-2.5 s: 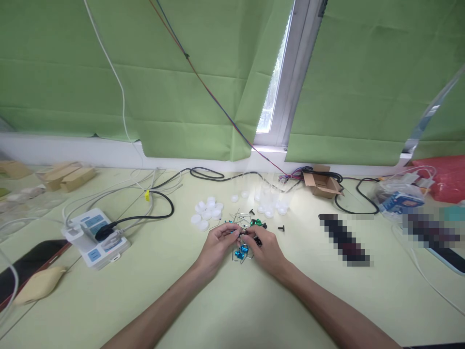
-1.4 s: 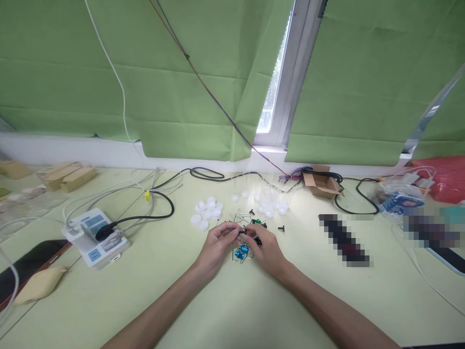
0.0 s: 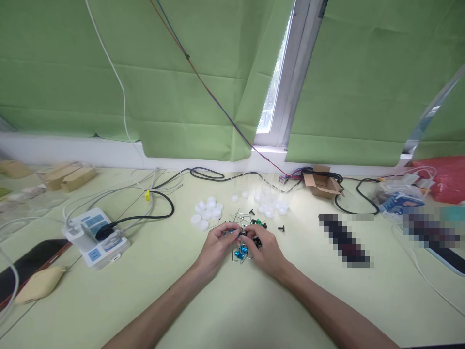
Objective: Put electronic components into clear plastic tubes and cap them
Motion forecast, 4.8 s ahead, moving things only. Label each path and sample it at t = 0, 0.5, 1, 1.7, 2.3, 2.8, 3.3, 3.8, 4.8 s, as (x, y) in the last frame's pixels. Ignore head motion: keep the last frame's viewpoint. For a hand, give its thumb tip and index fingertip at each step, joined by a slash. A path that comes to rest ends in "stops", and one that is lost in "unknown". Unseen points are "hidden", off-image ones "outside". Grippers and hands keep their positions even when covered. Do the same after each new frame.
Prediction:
left hand: (241, 231)/(241, 229) (243, 233)/(242, 231) (240, 230)/(240, 228) (240, 229)/(242, 232) (239, 224)/(241, 231) (240, 224)/(239, 235) stops
right hand: (245, 237)/(244, 234) (246, 234)/(247, 244) (244, 237)/(243, 231) (246, 235)/(244, 239) (247, 233)/(245, 236) (245, 237)/(243, 228) (245, 235)/(244, 238) (242, 239)/(242, 229) (245, 234)/(244, 230)

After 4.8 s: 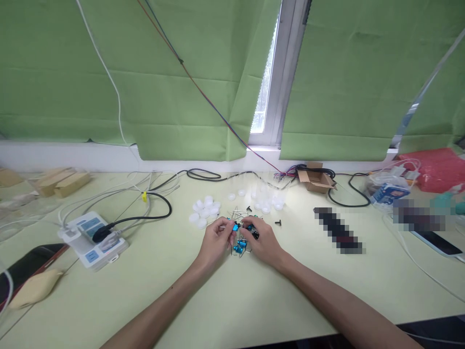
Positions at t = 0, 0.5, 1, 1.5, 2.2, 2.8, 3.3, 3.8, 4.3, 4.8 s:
right hand: (243, 229)/(241, 225) (244, 231)/(240, 224) (245, 226)/(240, 231) (242, 231)/(240, 231) (240, 233)/(239, 231) (241, 232)/(241, 229) (241, 230)/(242, 235) (241, 234)/(240, 231) (241, 230)/(242, 234) (243, 232)/(240, 225)

